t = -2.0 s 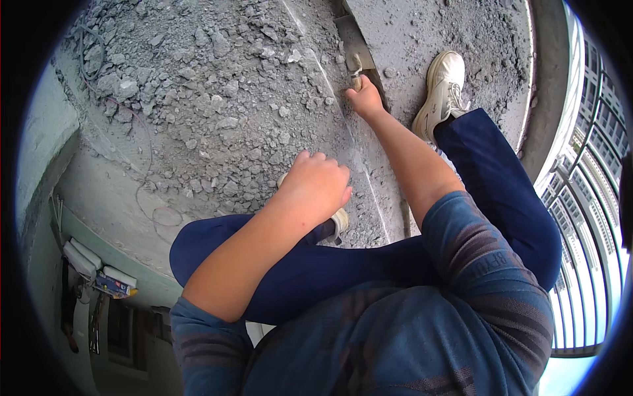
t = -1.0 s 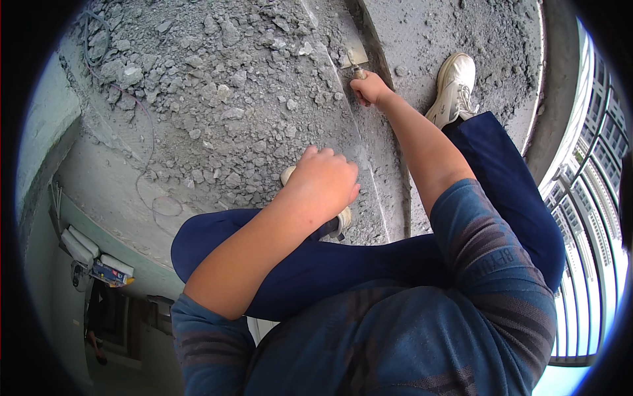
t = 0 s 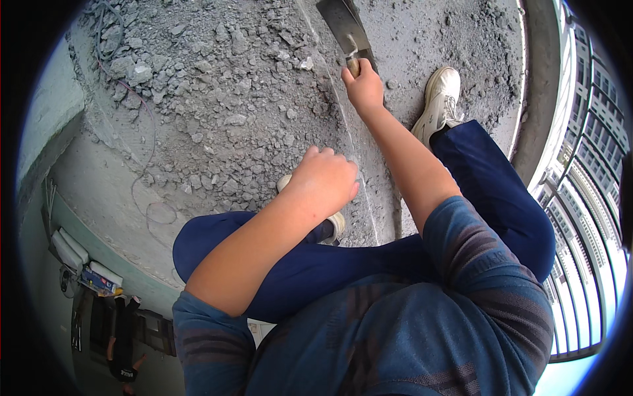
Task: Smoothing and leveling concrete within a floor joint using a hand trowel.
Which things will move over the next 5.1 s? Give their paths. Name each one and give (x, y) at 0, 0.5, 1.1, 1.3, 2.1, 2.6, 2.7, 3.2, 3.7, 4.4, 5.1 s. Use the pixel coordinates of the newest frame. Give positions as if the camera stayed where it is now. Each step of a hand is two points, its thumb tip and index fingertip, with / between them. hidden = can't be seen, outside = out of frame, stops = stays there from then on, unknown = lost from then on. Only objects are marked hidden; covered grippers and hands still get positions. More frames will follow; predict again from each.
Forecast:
steel hand trowel with wooden handle: (347, 36) (341, 53) (341, 63) (344, 64) (263, 28) outside outside outside outside outside (335, 5)
left hand: (353, 186)/(340, 179) (347, 195)/(336, 188) (349, 192)/(337, 185) (352, 191)/(340, 184) (355, 184)/(342, 176) (344, 184)/(331, 178) (341, 185)/(329, 179) (338, 194)/(325, 192) (353, 185)/(339, 182) (357, 168)/(342, 167) unknown
right hand: (341, 71)/(352, 67) (333, 83)/(339, 86) (341, 91)/(346, 95) (343, 93)/(348, 97) (286, 65)/(301, 60) (331, 20)/(348, 19) (328, 13)/(344, 12) (315, 10)/(325, 11) (309, 9)/(311, 11) (261, 21)/(271, 14) (325, 32)/(335, 33)

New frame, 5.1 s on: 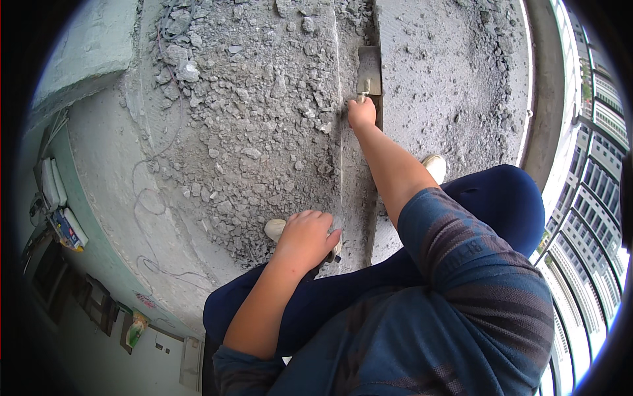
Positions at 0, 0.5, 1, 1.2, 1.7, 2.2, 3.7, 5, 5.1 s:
steel hand trowel with wooden handle: (368, 79) (355, 75) (339, 47) (370, 88) (360, 98) (354, 91) (358, 126) (362, 170) (356, 178)
right hand: (352, 101)/(359, 104) (345, 102)/(350, 102) (330, 86)/(339, 85) (357, 113)/(365, 115) (345, 123)/(348, 123) (350, 116)/(353, 116) (347, 152)/(349, 156) (356, 195)/(360, 198) (352, 200)/(355, 203)

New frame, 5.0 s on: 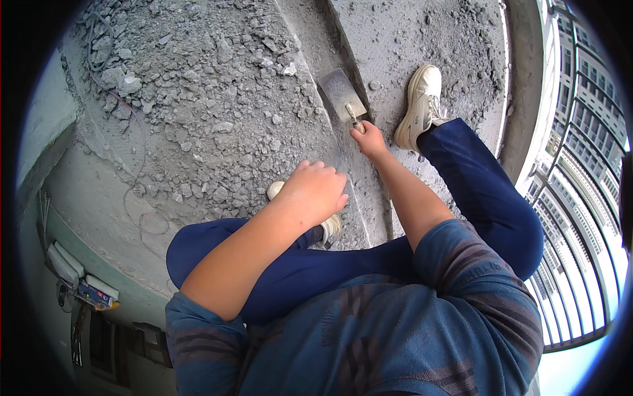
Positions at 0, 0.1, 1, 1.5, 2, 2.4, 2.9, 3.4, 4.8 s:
steel hand trowel with wooden handle: (346, 103) (343, 113) (343, 112) (326, 79) (327, 78) (320, 66) (280, 64) (293, 89) (311, 106)
left hand: (344, 198)/(333, 189) (340, 200)/(328, 191) (336, 204)/(326, 195) (336, 203)/(326, 195) (335, 202)/(325, 194) (331, 202)/(321, 195) (339, 201)/(329, 192) (350, 171)/(332, 161) (368, 151)/(348, 148)
right hand: (350, 130)/(355, 132) (347, 137)/(351, 139) (346, 136)/(351, 138) (325, 101)/(329, 109) (327, 98)/(331, 105) (323, 90)/(328, 96) (307, 93)/(315, 86) (346, 119)/(343, 103) (327, 104)/(321, 96)

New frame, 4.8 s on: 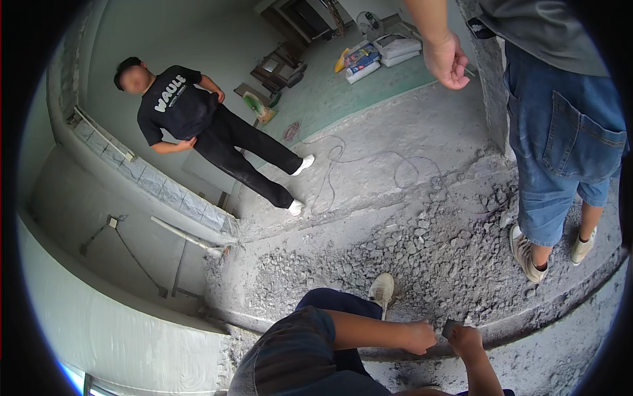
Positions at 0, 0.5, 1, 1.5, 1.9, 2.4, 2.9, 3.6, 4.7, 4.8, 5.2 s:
steel hand trowel with wooden handle: (452, 330) (454, 339) (454, 334) (451, 330) (454, 329) (459, 330) (462, 328) (425, 366) (446, 329) (456, 313) (469, 292)
left hand: (422, 354)/(425, 344) (416, 364)/(421, 355) (417, 364)/(422, 355) (415, 364)/(419, 355) (413, 365)/(416, 355) (407, 365)/(412, 356) (407, 364)/(412, 356) (392, 379)/(399, 370) (384, 388)/(395, 379) stops
right hand: (451, 338)/(454, 336) (455, 342)/(457, 341) (456, 340)/(460, 337) (455, 339)/(459, 336) (455, 340)/(460, 339) (453, 343)/(458, 343) (456, 342)/(458, 341) (437, 382)/(441, 380) (466, 336)/(471, 334) (473, 323)/(478, 321) (483, 294)/(493, 295)

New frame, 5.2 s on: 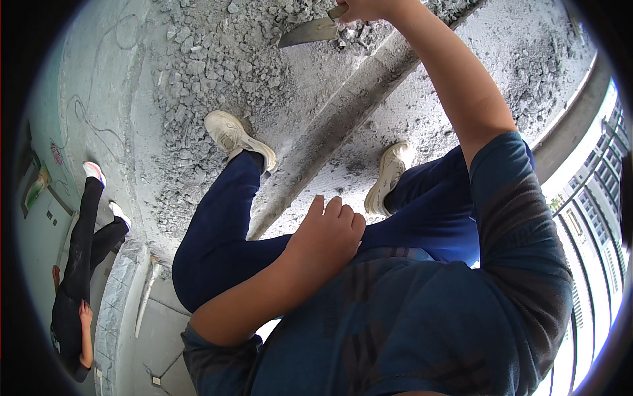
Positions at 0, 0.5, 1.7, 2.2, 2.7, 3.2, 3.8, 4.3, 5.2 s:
steel hand trowel with wooden handle: (315, 30) (305, 34) (381, 50) (301, 55) (329, 19) (413, 19) (343, 12) outside outside
left hand: (351, 244)/(348, 223) (340, 225)/(341, 206) (301, 195)/(307, 177) (302, 190)/(308, 171) (304, 187)/(310, 169) (300, 187)/(307, 167) (302, 184)/(308, 165) (310, 194)/(315, 173) (456, 136)/(475, 52)
right hand: (339, 17)/(355, 10) (320, 54)/(332, 57) (378, 70)/(377, 73) (311, 78)/(318, 83) (348, 44)/(353, 48) (413, 34)/(407, 41) (356, 34)/(360, 40) (435, 11)/(434, 18) (404, 22)/(414, 26)

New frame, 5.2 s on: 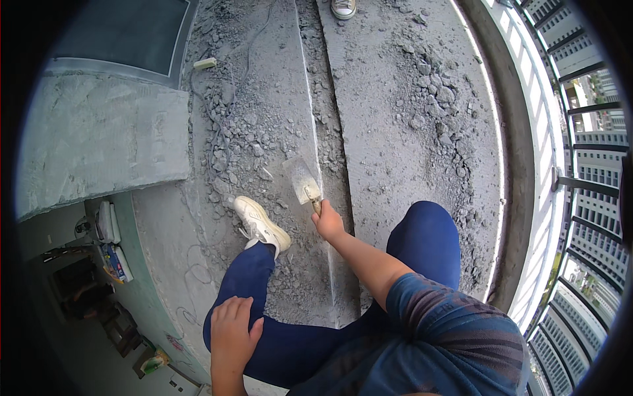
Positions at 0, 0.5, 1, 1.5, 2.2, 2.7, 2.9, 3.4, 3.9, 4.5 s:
steel hand trowel with wooden handle: (306, 185) (348, 210) (345, 221) (343, 218) (340, 193) (330, 160) (333, 166) (376, 157) (342, 202) (342, 177)
left hand: (266, 323)/(255, 301) (283, 258)/(302, 228) (269, 221)/(299, 208) (262, 203)/(291, 196) (251, 200)/(280, 188) (253, 195)/(281, 183) (254, 191)/(282, 180) (255, 190)/(283, 182) (251, 194)/(278, 183) (251, 190)/(278, 178)
right hand: (314, 215)/(323, 207) (341, 235)/(351, 231) (336, 245)/(343, 244) (336, 237)/(343, 237) (334, 208)/(341, 208) (324, 167)/(332, 168) (325, 171)/(333, 173) (364, 177)/(365, 182) (332, 221)/(339, 224) (335, 193)/(343, 194)

